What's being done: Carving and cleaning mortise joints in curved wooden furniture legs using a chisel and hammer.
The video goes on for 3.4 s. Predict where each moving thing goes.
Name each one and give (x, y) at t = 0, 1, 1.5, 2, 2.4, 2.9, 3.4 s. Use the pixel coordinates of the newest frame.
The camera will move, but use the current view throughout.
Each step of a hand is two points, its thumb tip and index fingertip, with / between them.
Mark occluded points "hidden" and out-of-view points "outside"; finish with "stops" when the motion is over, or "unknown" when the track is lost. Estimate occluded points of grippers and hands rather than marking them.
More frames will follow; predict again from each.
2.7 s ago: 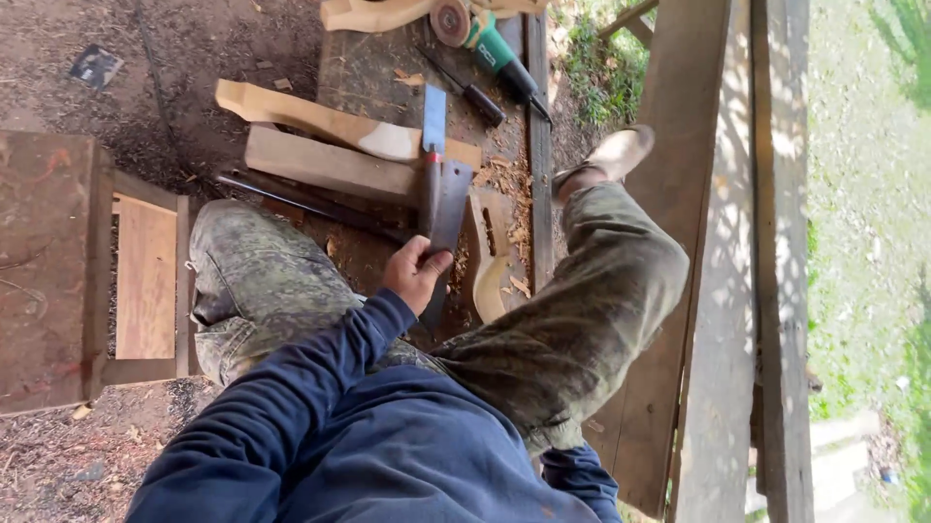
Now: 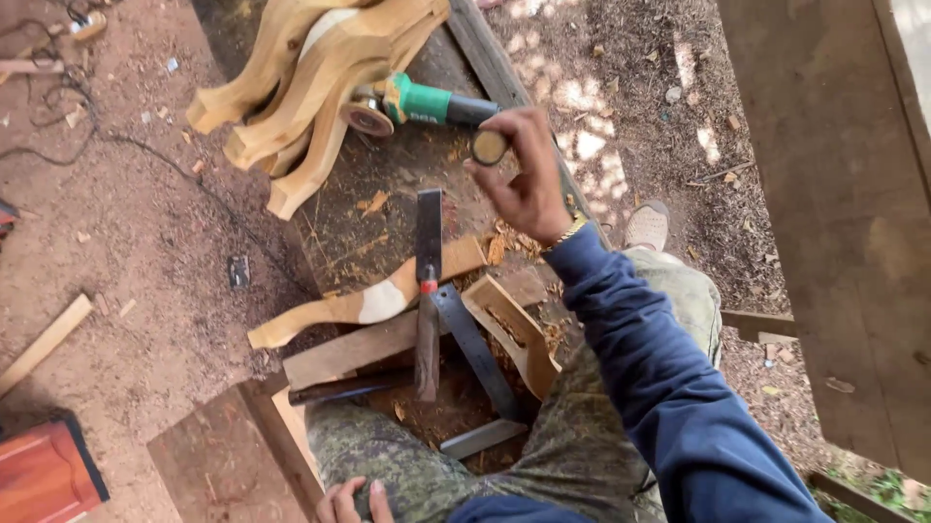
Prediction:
wooden-handled chisel: (490, 147) (566, 325) (540, 338) (511, 348) (516, 345) (530, 352) (528, 356)
dark claw hammer: (354, 386) (393, 434) (386, 425) stops
left hand: (373, 483)/(359, 487) (381, 466)/(362, 453) (381, 454)/(355, 457) (384, 450)/(356, 454) (390, 447)/(361, 448) stops
right hand: (476, 161)/(486, 132) (549, 369)/(541, 328) (496, 362)/(507, 341) (474, 389)/(491, 364) (476, 387)/(491, 362) (480, 388)/(495, 360) (487, 399)/(500, 364)

